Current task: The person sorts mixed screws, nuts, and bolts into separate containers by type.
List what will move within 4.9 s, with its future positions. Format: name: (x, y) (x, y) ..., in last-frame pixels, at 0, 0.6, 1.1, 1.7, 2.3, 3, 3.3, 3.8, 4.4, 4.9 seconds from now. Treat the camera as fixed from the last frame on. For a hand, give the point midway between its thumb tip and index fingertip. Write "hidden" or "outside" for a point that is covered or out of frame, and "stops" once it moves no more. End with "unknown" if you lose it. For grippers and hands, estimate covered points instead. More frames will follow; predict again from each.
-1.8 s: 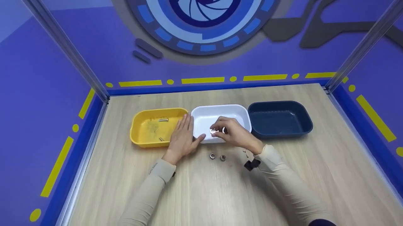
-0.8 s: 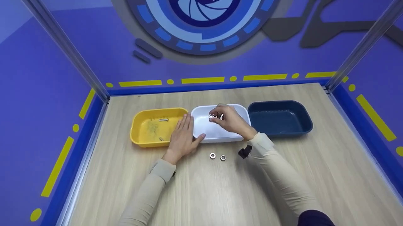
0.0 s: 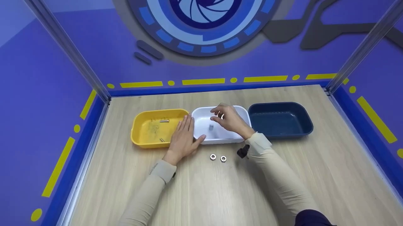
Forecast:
right hand: (213, 119) (214, 119) (217, 122) (223, 132) (227, 143) (225, 157) (224, 162) (223, 162) (223, 161) (224, 157)

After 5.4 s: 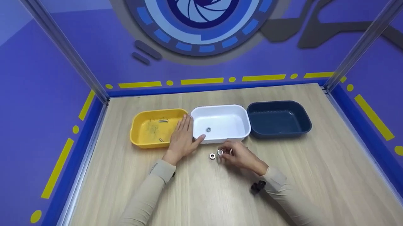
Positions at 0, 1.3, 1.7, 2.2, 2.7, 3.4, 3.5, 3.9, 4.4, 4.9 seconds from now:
silver hex nut: (220, 152) (217, 128) (219, 122) (220, 117) (234, 123) stops
right hand: (221, 155) (217, 133) (218, 127) (220, 122) (221, 120) (225, 118) (225, 118) (225, 123) (222, 134) (221, 143)

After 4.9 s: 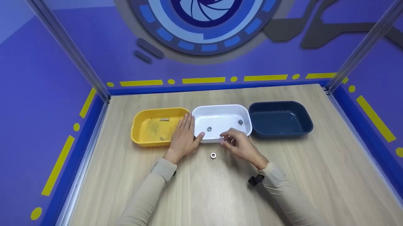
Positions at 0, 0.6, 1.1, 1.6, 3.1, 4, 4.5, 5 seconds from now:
silver hex nut: (213, 155) (213, 155) (213, 155) (213, 155) (211, 153) (212, 140) (216, 126) (218, 120)
right hand: (222, 142) (219, 151) (216, 156) (214, 159) (212, 156) (212, 144) (217, 130) (219, 123)

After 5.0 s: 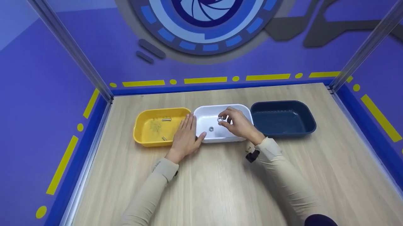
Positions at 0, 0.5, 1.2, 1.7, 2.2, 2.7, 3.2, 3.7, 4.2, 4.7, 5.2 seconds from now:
left hand: (202, 126) (202, 127) (203, 126) (204, 127) (214, 133) (228, 143) (240, 153) (247, 157) (250, 155) (250, 157) (252, 159)
right hand: (221, 123) (223, 120) (230, 117) (247, 115) (263, 116) (284, 117) (296, 119) (301, 121) (307, 122) stops

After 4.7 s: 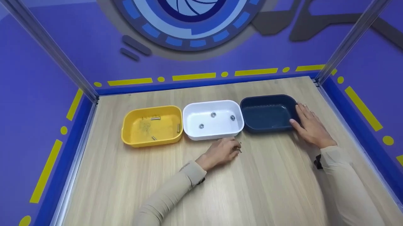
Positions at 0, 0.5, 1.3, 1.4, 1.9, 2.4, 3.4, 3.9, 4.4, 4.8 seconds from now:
small dark screw: (240, 151) (240, 152) (242, 154) (242, 154) (243, 153) (249, 151) (258, 133) (259, 119) (262, 109) (261, 105)
left hand: (241, 152) (243, 154) (245, 158) (245, 157) (246, 155) (251, 153) (260, 136) (261, 121) (263, 112) (263, 107)

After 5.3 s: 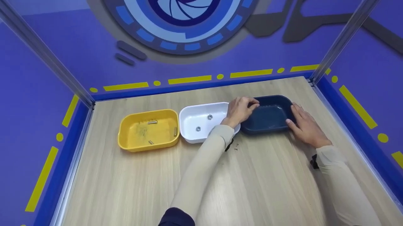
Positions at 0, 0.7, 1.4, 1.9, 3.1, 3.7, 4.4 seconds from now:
small dark screw: (259, 104) hidden hidden hidden (242, 121) stops
left hand: (261, 106) (260, 107) (256, 117) (252, 127) (248, 143) (243, 150) (240, 152)

